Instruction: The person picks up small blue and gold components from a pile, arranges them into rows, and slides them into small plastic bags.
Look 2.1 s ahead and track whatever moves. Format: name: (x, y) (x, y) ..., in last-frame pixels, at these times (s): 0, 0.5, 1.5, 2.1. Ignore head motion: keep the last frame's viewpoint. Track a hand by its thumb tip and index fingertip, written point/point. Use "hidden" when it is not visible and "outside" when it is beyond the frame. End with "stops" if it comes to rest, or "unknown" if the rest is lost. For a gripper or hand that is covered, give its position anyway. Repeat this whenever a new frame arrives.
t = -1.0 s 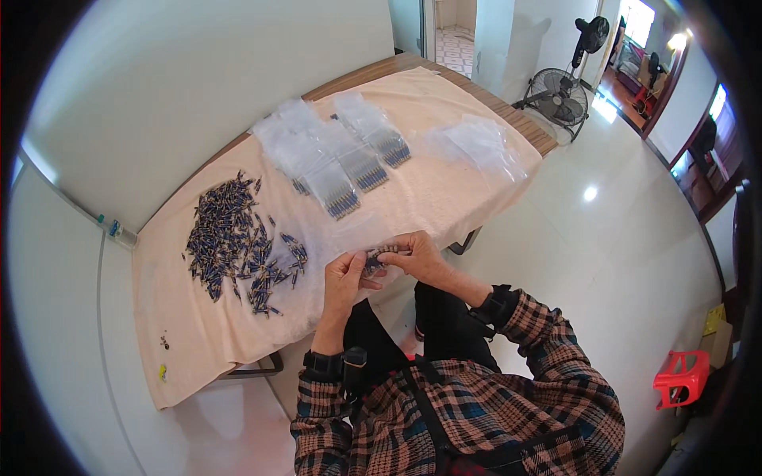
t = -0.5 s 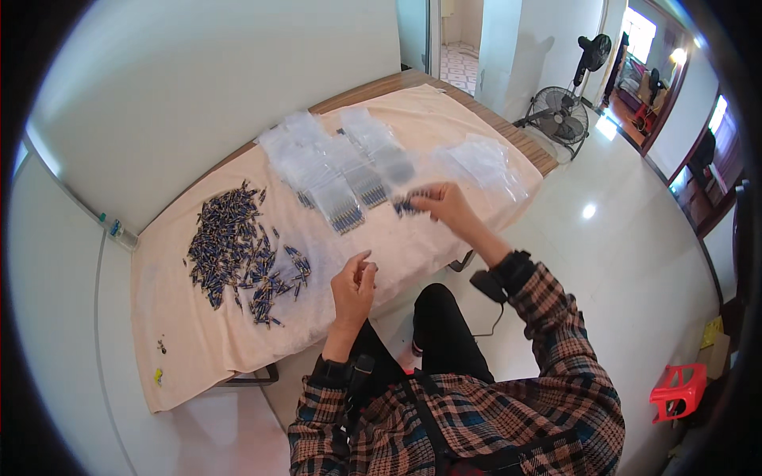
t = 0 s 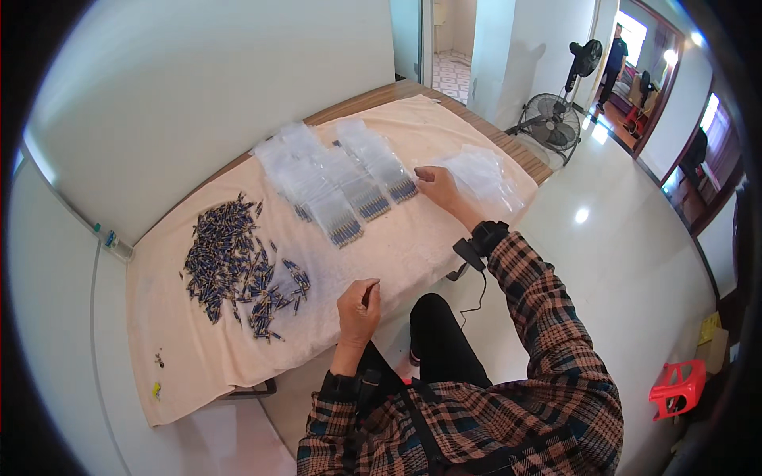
empty clear zip bag: hidden hidden (486, 228) (364, 302)
left hand: (376, 284)/(375, 280) (375, 286)/(376, 283) (369, 289)/(369, 284) (364, 332)/(357, 312)
right hand: (415, 180)/(413, 172) (403, 232)/(399, 227) (499, 240)/(498, 234) (380, 283)/(386, 298)

